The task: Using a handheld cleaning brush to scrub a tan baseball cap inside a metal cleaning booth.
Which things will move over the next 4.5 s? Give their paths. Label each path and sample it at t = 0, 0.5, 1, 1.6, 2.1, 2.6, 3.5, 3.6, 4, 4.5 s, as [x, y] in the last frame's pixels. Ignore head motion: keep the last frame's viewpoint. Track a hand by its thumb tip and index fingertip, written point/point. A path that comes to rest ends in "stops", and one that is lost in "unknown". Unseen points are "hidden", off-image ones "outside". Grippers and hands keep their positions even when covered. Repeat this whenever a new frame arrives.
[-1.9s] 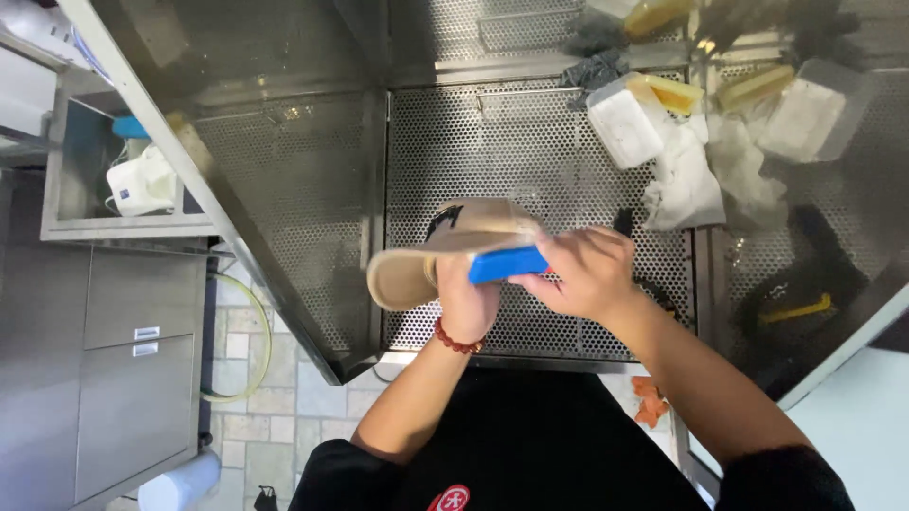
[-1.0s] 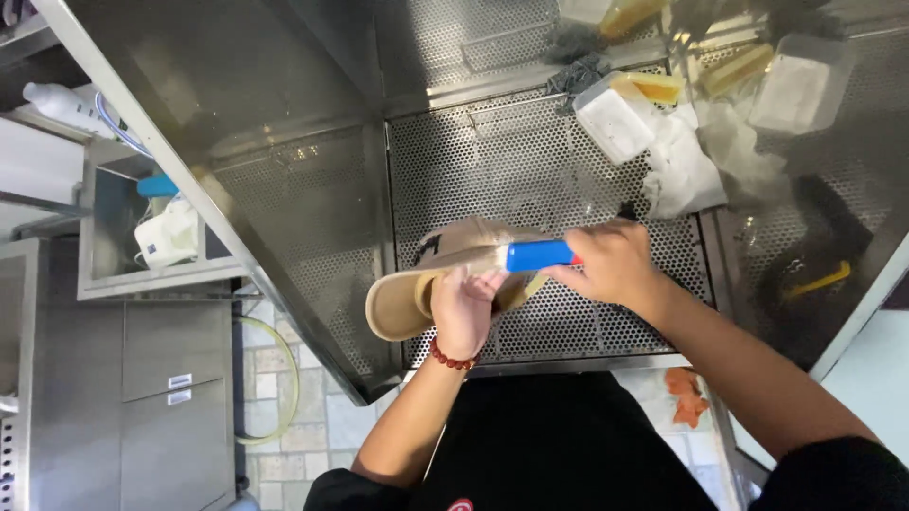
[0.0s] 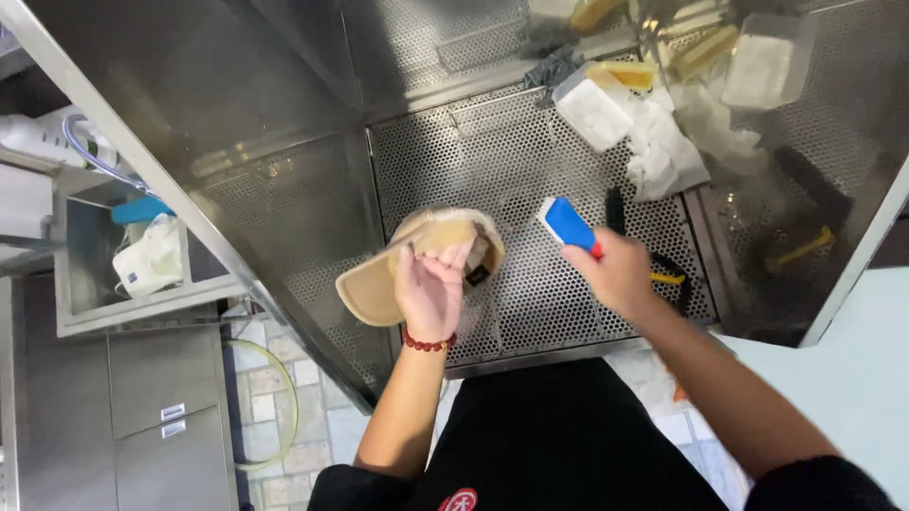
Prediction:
tan baseball cap: [422, 260] [424, 264] [438, 266] [451, 259] [465, 250] [483, 231] [481, 251] [482, 236] stops
blue and red scrub brush: [570, 227] [578, 210] [539, 269] [499, 255] [530, 251] [536, 257] [525, 251] [487, 256] [525, 247] [523, 238]
left hand: [406, 250]/[430, 228] [442, 263]/[439, 248] [457, 269]/[473, 250] [438, 256]/[473, 235] [436, 252]/[471, 218] [442, 244]/[482, 211] [437, 291]/[479, 225] [455, 286]/[489, 227] [449, 281]/[500, 227] [433, 269]/[483, 215]
right hand: [558, 262]/[580, 260] [528, 269]/[534, 260] [551, 264]/[569, 265] [520, 244]/[537, 250] [545, 249]/[555, 251] [568, 255]/[571, 258] [522, 238]/[555, 242] [500, 242]/[533, 245] [526, 235]/[557, 245] [531, 225]/[559, 244]

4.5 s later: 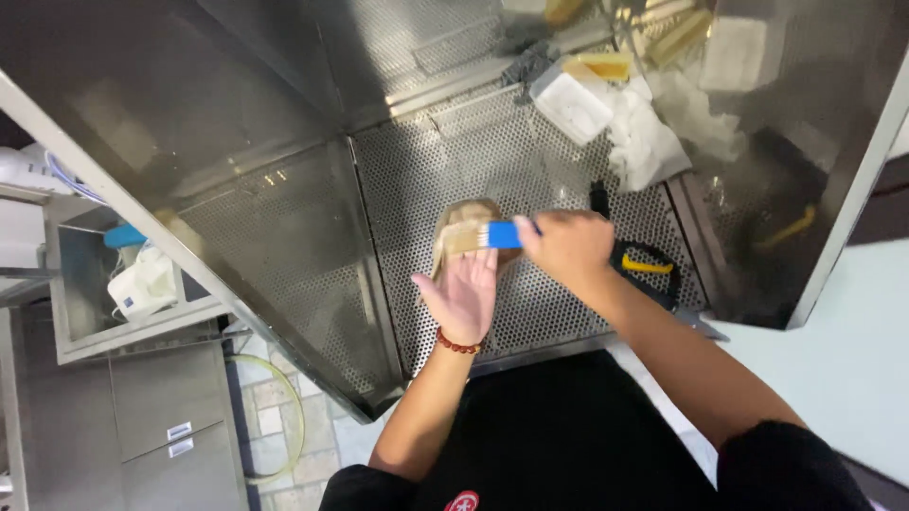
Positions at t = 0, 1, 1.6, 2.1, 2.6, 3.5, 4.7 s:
tan baseball cap: [467, 234] [463, 237] [440, 243] [453, 246] [443, 248] [464, 250] [400, 254]
blue and red scrub brush: [504, 234] [515, 242] [477, 258] [483, 250] [488, 250] [501, 249] [501, 260]
left hand: [413, 275]/[462, 214] [417, 257]/[451, 218] [460, 256]/[453, 239] [473, 255]/[458, 238] [469, 253]/[458, 235] [452, 294]/[478, 256] [369, 295]/[397, 244]
right hand: [511, 220]/[541, 237] [541, 218]/[503, 247] [483, 257]/[522, 243] [481, 252]/[523, 243] [491, 248]/[534, 245] [494, 254]/[536, 254] [518, 255]/[537, 273]

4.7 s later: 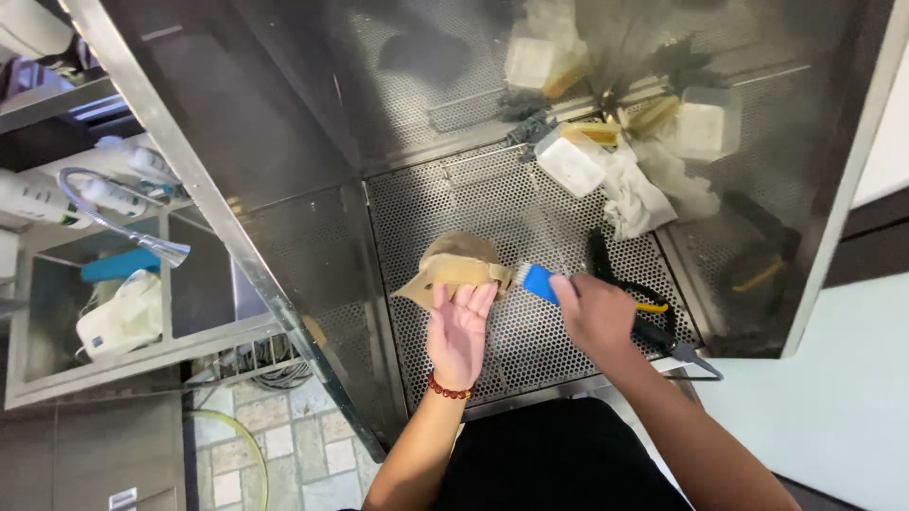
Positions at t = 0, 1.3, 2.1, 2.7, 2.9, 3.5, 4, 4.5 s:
tan baseball cap: [457, 270] [483, 271] [465, 269] [508, 290] [518, 310] [471, 283] [458, 277] [467, 283]
blue and red scrub brush: [540, 282] [562, 274] [521, 256] [559, 276] [563, 312] [589, 308] [546, 284] [518, 286]
left hand: [430, 307]/[450, 263] [485, 297]/[495, 262] [452, 293]/[480, 265] [504, 297]/[517, 295] [504, 288]/[525, 283] [502, 302]/[495, 290] [462, 266]/[486, 244] [471, 272]/[489, 251]
right hand: [558, 276]/[572, 294] [565, 291]/[572, 265] [517, 288]/[539, 258] [541, 309]/[547, 293] [548, 343]/[550, 328] [581, 342]/[589, 306] [544, 299]/[562, 267] [528, 302]/[537, 268]

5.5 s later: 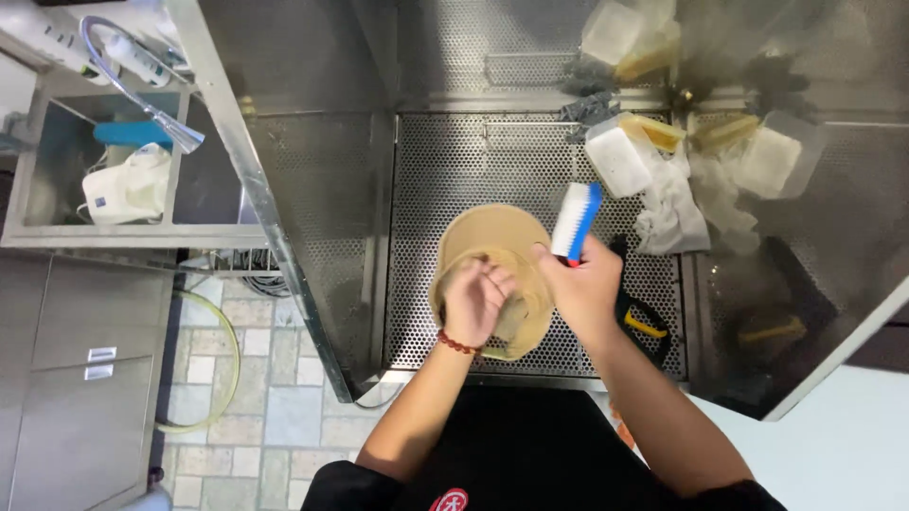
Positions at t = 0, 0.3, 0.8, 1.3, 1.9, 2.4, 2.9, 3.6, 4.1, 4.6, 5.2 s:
tan baseball cap: [493, 277] [492, 255] [493, 232] [493, 230] [487, 243] [504, 300] [492, 275] [490, 284] [486, 289] [480, 289] [465, 280]
blue and red scrub brush: [577, 223] [593, 209] [541, 247] [523, 239] [614, 240] [621, 152] [624, 139] [501, 261] [518, 278] [531, 276] [509, 262]
left hand: [494, 266]/[502, 264] [486, 248]/[498, 233] [475, 241]/[490, 235] [477, 247]/[494, 243] [469, 243]/[469, 264] [508, 282]/[515, 290] [492, 266]/[489, 267] [484, 278]/[493, 279] [486, 276]/[498, 271] [465, 276]/[468, 275] [448, 266]/[448, 264]
right hand: [538, 247]/[554, 249] [551, 247]/[559, 229] [541, 270]/[561, 241] [532, 264]/[550, 232] [611, 257]/[627, 238] [624, 170]/[635, 153] [623, 152]/[632, 148] [513, 284]/[513, 260] [519, 296]/[523, 272] [535, 293]/[545, 272] [514, 283]/[522, 260]

